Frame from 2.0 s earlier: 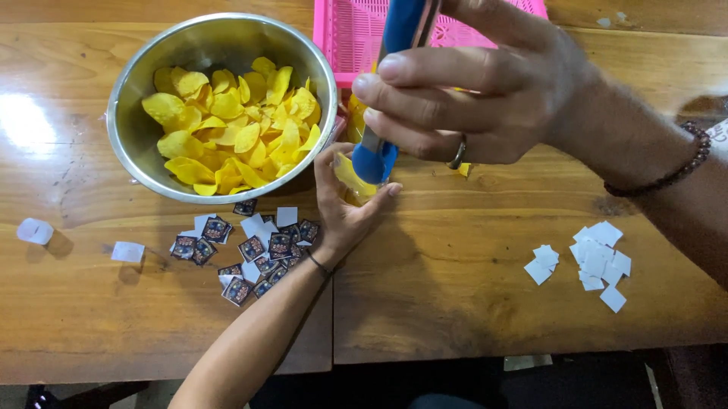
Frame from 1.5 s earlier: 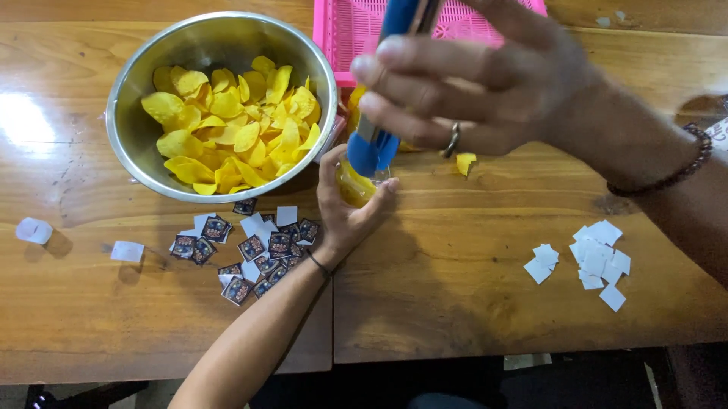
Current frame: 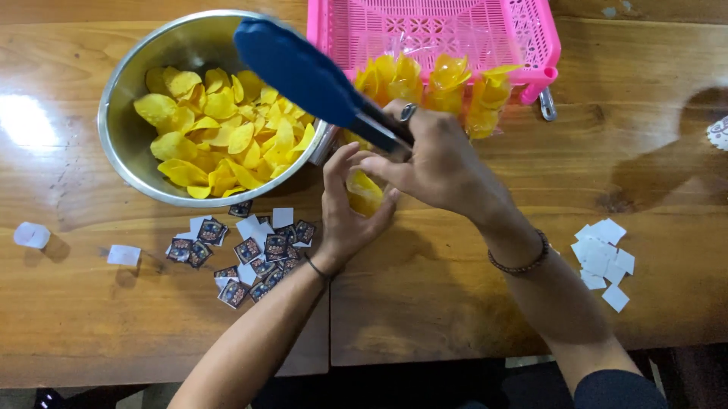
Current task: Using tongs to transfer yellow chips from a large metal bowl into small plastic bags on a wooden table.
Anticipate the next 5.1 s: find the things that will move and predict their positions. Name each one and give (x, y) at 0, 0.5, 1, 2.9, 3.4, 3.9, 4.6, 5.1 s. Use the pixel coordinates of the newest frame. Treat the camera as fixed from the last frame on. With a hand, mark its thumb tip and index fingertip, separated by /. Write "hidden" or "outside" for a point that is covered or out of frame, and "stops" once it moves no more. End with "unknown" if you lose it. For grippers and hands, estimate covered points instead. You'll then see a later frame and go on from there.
blue-tipped metal tongs: (364, 119) (414, 102) (411, 90) (433, 22) (436, 28) (441, 35) (417, 42) (437, 64)
small clear plastic bag of chips: (364, 187) (371, 185) (378, 184) (357, 175) (357, 170) (364, 180) (370, 183) (366, 186)
triangular yellow chip: hidden hidden hidden (322, 177) (272, 266) stops
curled yellow chip: hidden hidden hidden (330, 111) (358, 135) (393, 165) (381, 174) hidden
left hand: (397, 192)/(351, 145) (394, 197)/(367, 160) (395, 197)/(379, 168) (390, 188)/(362, 160) (385, 183)/(358, 161) (396, 193)/(369, 161) stops
right hand: (367, 160)/(377, 141) (381, 138)/(398, 131) (388, 116)/(397, 69) (453, 12)/outside unknown

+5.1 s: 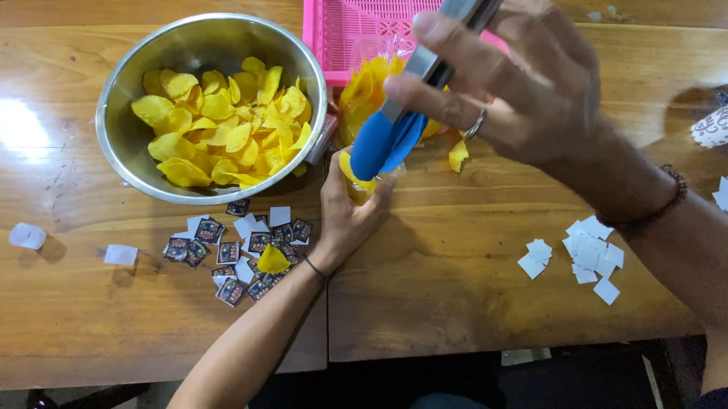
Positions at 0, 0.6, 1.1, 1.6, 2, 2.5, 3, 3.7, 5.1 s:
blue-tipped metal tongs: (432, 59) (429, 57) (432, 58) (449, 60) (471, 41) (452, 52) (438, 62) (415, 125) (335, 45)
small clear plastic bag of chips: (364, 182) (360, 178) (372, 178) (370, 170) (372, 167) (369, 177) (364, 187) (364, 183) (378, 182)
curled yellow chip: hidden hidden hidden (376, 173) (375, 164) (371, 174) (365, 191) hidden hidden
left hand: (391, 179)/(366, 155) (386, 178)/(360, 152) (373, 190)/(364, 150) (373, 175)/(358, 138) (379, 180)/(364, 144) (387, 184)/(371, 147) (396, 195)/(368, 153) (395, 191)/(371, 158) (399, 201)/(381, 167)
right hand: (414, 64)/(395, 86) (393, 89)/(370, 107) (393, 108)/(376, 105) (427, 74)/(402, 75) (511, 17)/(473, 16) (434, 66)/(402, 69) (409, 93)/(380, 95) (384, 136)/(403, 98) (297, 53)/(250, 51)

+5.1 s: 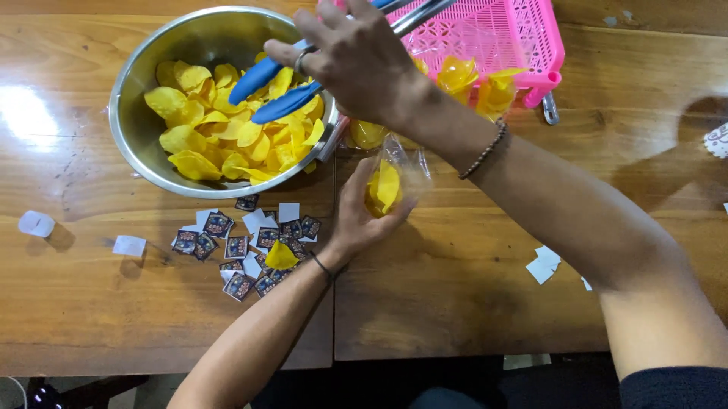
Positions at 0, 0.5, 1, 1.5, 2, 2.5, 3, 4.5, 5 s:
blue-tipped metal tongs: (353, 40) (286, 51) (312, 37) (431, 14) (511, 50) (491, 71) (501, 74) (417, 91) (398, 79)
small clear plastic bag of chips: (390, 180) (385, 197) (390, 189) (361, 164) (364, 164) (365, 164) (371, 166) (371, 167) (369, 173)
large oval yellow chip: (195, 166) (195, 166) (202, 153) (290, 76) (374, 112) (366, 156) (372, 162) hidden hidden
left hand: (411, 199)/(394, 164) (413, 202)/(396, 169) (414, 200)/(391, 171) (391, 177)/(365, 146) (393, 175)/(361, 143) (397, 174)/(351, 132) (400, 178)/(355, 129) (402, 183)/(372, 148) (402, 183)/(368, 147)
right hand: (314, 47)/(266, 43) (236, 104)/(199, 114) (270, 76)/(231, 72) (451, 9)/(391, 4) (482, 37)/(445, 48) (450, 69)/(425, 88) (478, 64)/(435, 90) (379, 99)/(386, 54) (282, 135)/(326, 80)

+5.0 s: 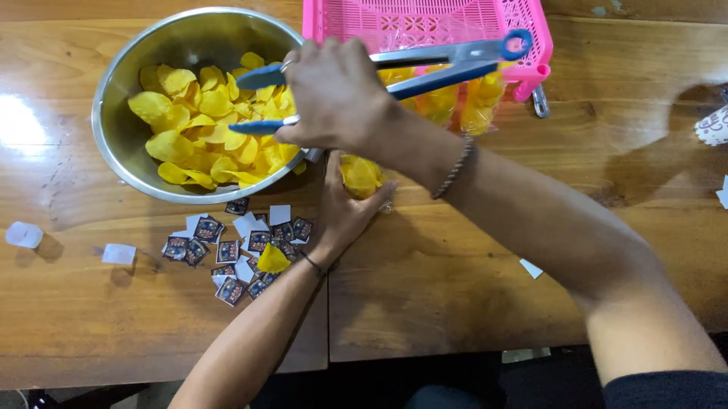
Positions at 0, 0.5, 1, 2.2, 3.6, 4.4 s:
blue-tipped metal tongs: (387, 77) (374, 82) (368, 79) (536, 55) (483, 92) (413, 121)
small clear plastic bag of chips: (361, 174) (363, 179) (363, 177) (355, 159) (372, 174) (358, 170)
thin yellow chip: hidden hidden hidden (375, 109) (381, 188) (360, 171)
right hand: (271, 137)/(315, 80) (268, 129)/(300, 104) (265, 153)/(306, 98) (485, 82)/(501, 25) (432, 160)/(499, 123) (374, 169)/(417, 158)

